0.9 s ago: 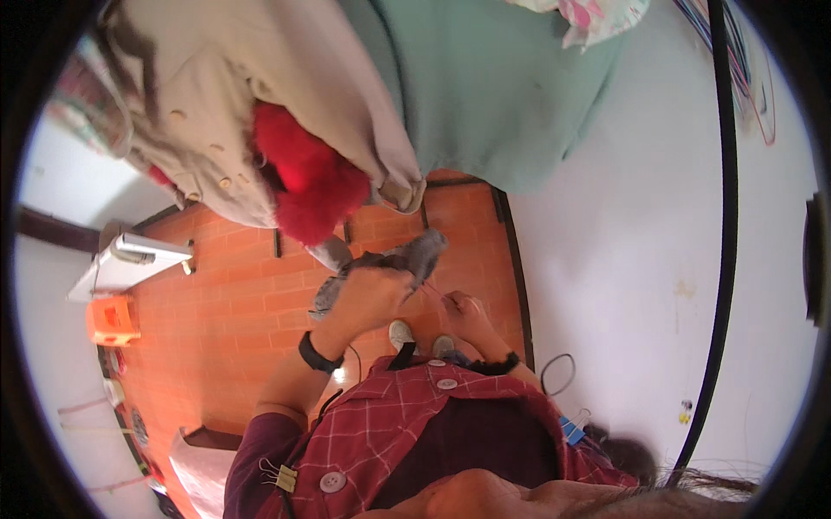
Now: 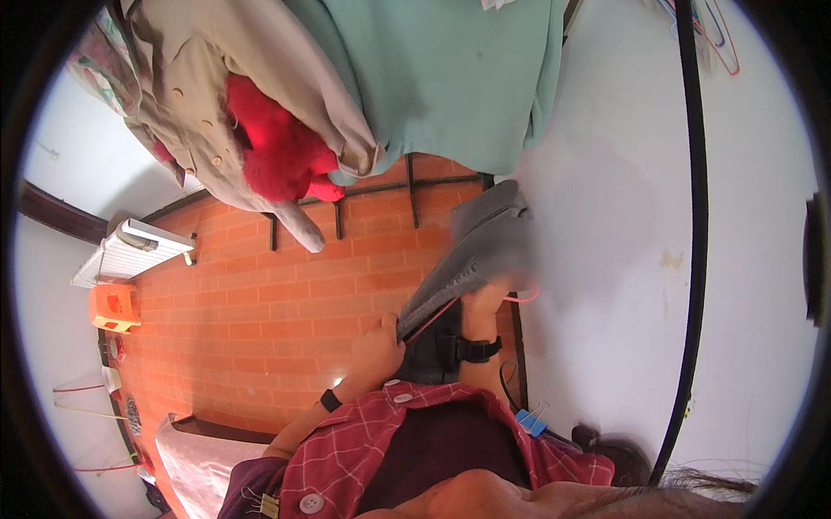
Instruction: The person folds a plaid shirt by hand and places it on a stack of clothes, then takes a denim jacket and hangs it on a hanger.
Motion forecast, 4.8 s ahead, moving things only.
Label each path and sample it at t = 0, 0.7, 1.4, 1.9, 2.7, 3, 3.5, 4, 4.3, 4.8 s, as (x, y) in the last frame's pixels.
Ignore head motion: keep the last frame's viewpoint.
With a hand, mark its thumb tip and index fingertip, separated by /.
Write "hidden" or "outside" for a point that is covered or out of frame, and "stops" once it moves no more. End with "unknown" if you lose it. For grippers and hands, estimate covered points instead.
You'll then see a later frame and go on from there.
gray denim jacket: (467, 266) (367, 304) (301, 304) (373, 365) (391, 343) (424, 224) (443, 123) (487, 34) (465, 39) (467, 49)
pink wire hanger: (480, 293) (463, 288) (414, 271) (397, 325) (299, 97) (385, 10) hidden hidden hidden hidden
floral cloth rack cover: (500, 4) (500, 4) (500, 4) (500, 4) (500, 4) outside hidden hidden hidden hidden
left hand: (397, 339)/(391, 320) (366, 336)/(352, 292) (237, 254)/(237, 245) (276, 306)/(246, 262) unknown
right hand: (494, 254)/(490, 250) (452, 258)/(455, 238) (465, 214)/(447, 206) (434, 218)/(404, 203) (346, 44)/(325, 57) (356, 37)/(343, 52) unknown

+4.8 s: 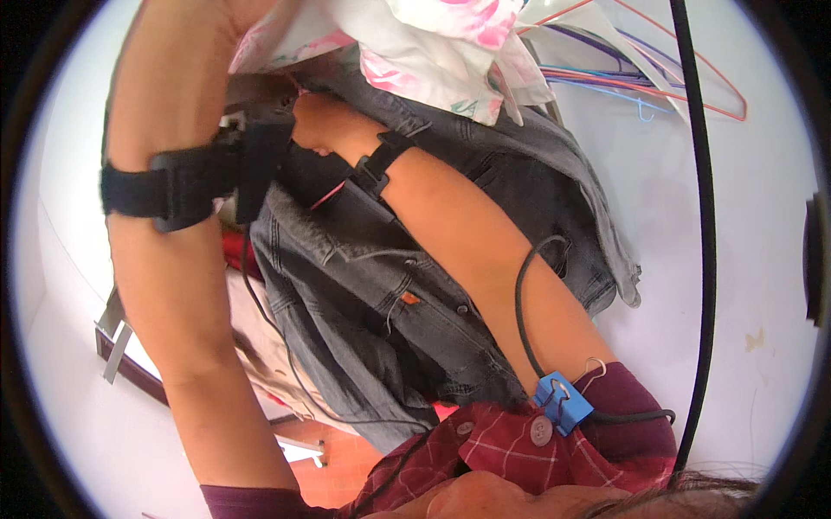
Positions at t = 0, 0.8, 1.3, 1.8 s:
gray denim jacket: (428, 266) (344, 297) stops
pink wire hanger: (305, 136) (278, 158) stops
floral cloth rack cover: (435, 45) (296, 196) stops
left hand: outside (267, 337)/(259, 310) (293, 268)/(285, 241) (353, 332)/(352, 308)
right hand: (306, 137)/(306, 135) (356, 254)/(358, 253) (337, 329)/(306, 302) (373, 285)/(348, 276)

